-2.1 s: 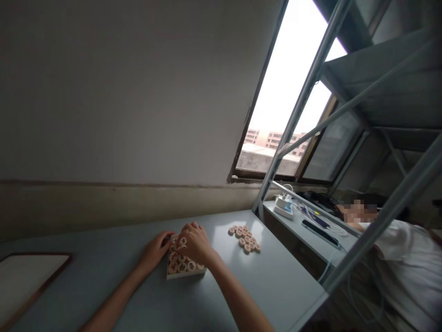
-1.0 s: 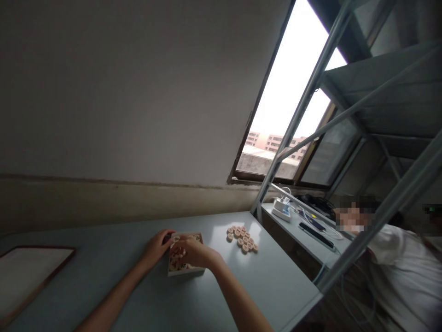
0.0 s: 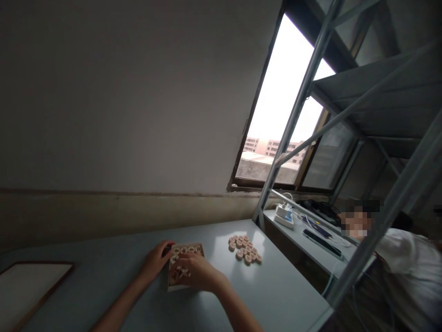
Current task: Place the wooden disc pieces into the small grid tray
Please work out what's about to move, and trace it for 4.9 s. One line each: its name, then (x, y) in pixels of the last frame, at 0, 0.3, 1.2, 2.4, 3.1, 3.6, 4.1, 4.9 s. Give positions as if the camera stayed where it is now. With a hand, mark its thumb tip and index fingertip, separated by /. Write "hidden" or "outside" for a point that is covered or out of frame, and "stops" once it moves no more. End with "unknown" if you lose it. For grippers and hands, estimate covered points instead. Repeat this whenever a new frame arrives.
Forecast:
round wooden disc: hidden hidden hidden (198, 251) (228, 242) hidden hidden hidden
round wooden disc: hidden hidden hidden hidden hidden (199, 256) (217, 247) hidden
right hand: (181, 282)/(173, 273) (193, 271)/(189, 263) (202, 260)/(196, 254) (196, 251)/(199, 249) (227, 238)/(228, 234) (198, 256)/(199, 254) (217, 248)/(217, 245) (198, 267)/(197, 266)

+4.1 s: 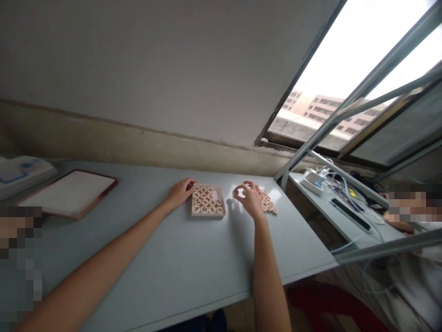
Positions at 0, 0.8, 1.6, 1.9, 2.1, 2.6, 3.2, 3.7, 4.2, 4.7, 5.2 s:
round wooden disc: hidden (216, 206) (219, 201) (229, 209) (230, 209) (243, 203) hidden hidden hidden hidden hidden
round wooden disc: hidden hidden hidden (217, 218) (217, 218) (217, 218) (216, 215) (216, 214) (236, 208) (253, 209) hidden
right hand: (236, 195)/(236, 192) (216, 205)/(215, 204) (219, 205)/(220, 199) (230, 206)/(230, 203) (232, 204)/(232, 203) (243, 203)/(242, 202) (214, 212)/(216, 211) (218, 216)/(219, 212) (236, 202)/(240, 205) (252, 202)/(256, 204) unknown

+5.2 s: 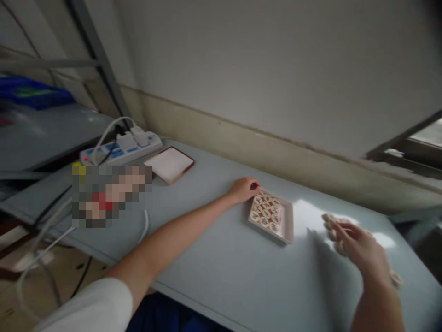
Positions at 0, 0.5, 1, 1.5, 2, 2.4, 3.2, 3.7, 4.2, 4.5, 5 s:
round wooden disc: hidden (271, 199) (272, 199) (297, 201) (300, 203) (323, 210) (329, 211) hidden hidden hidden hidden
round wooden disc: hidden hidden hidden hidden hidden hidden (277, 204) (291, 205) hidden hidden hidden
round wooden disc: hidden hidden hidden hidden hidden hidden hidden hidden (275, 216) (276, 215) (297, 208)

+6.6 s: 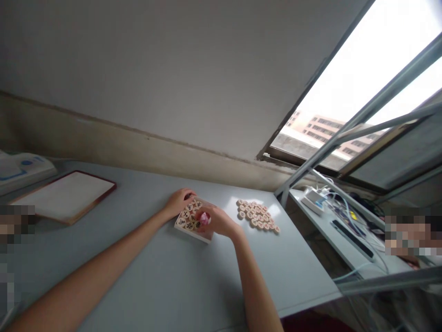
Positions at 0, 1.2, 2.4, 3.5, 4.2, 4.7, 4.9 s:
round wooden disc: (197, 224) (231, 221) hidden hidden hidden hidden hidden
round wooden disc: hidden hidden (196, 209) (232, 203) (239, 205) hidden hidden
round wooden disc: hidden hidden hidden hidden (195, 214) (217, 203) (238, 203)
left hand: (193, 197)/(196, 198) (196, 198)/(197, 198) (183, 206)/(182, 195) stops
right hand: (199, 231)/(196, 220) (232, 222)/(230, 220) (200, 213)/(196, 205) (232, 201)/(232, 201) (200, 218)/(195, 211) (217, 206)/(218, 203) (240, 207)/(236, 200)

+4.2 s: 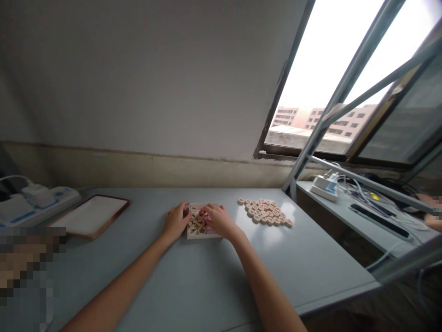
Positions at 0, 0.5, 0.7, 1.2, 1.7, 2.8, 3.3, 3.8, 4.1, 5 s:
small square white tray: (205, 222) (205, 221) (206, 220) (204, 222) (205, 221) (204, 223) (203, 223) (208, 242) (208, 242) (202, 253)
round wooden disc: (201, 216) (220, 203) (242, 200) hidden hidden hidden hidden hidden hidden hidden
round wooden disc: hidden hidden hidden (200, 223) (242, 207) hidden hidden hidden hidden hidden
round wooden disc: hidden hidden (201, 230) (201, 230) (201, 230) (240, 204) hidden hidden hidden hidden
round wooden disc: hidden hidden hidden hidden hidden hidden (194, 211) (202, 217) (214, 207) hidden
left hand: (190, 213)/(189, 204) (190, 213)/(190, 205) (190, 212)/(190, 204) (190, 212)/(190, 204) (190, 212)/(190, 205) (190, 212)/(190, 205) (190, 212)/(191, 206) (200, 218)/(202, 215) (198, 218)/(201, 215) (195, 222)/(198, 220)
right hand: (206, 220)/(201, 213) (221, 205)/(222, 203) (244, 203)/(239, 199) (204, 226)/(200, 219) (246, 207)/(242, 205) (236, 209)/(237, 202) (201, 235)/(197, 230) (205, 222)/(201, 215) (215, 210)/(216, 205) (205, 226)/(203, 218)

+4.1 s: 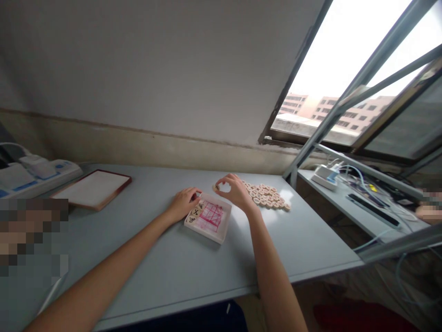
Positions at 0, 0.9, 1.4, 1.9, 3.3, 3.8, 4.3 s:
small square white tray: (209, 219) (202, 228) (202, 226) (201, 222) (199, 220) stops
round wooden disc: (199, 207) (199, 207) (220, 190) hidden hidden hidden hidden
round wooden disc: (191, 219) (191, 219) (191, 219) (191, 219) (191, 219) (177, 224) (237, 190)
right hand: (217, 190)/(217, 186) (207, 205)/(204, 197) (219, 193)/(218, 189) (213, 199)/(204, 192) (205, 207)/(201, 201) (185, 224)/(179, 216) (238, 193)/(230, 187)

